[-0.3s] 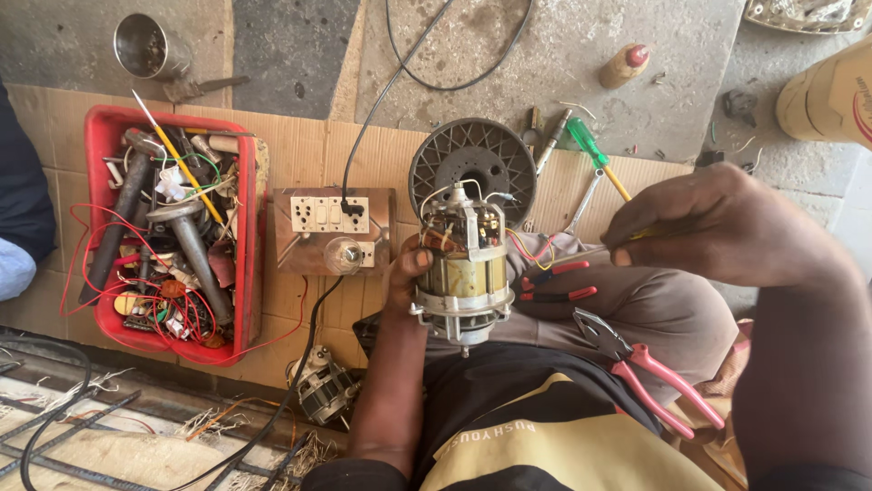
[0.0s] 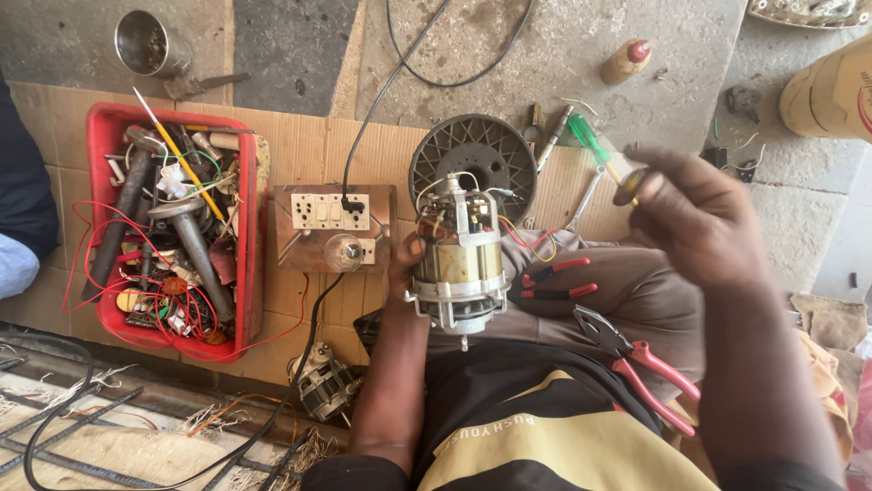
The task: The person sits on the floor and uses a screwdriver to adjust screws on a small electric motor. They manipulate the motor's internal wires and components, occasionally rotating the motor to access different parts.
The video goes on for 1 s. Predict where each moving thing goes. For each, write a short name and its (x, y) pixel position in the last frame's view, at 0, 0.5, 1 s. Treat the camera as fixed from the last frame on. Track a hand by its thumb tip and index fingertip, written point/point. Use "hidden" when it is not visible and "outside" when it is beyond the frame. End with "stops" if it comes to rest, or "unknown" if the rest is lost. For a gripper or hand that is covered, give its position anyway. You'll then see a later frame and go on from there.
small electric motor: (459, 262) (443, 268) (443, 272)
left hand: (420, 230)/(450, 209) (402, 233)/(415, 201) (394, 232)/(405, 198)
right hand: (634, 200)/(620, 175) (577, 189)/(589, 185) (487, 220)/(495, 202)

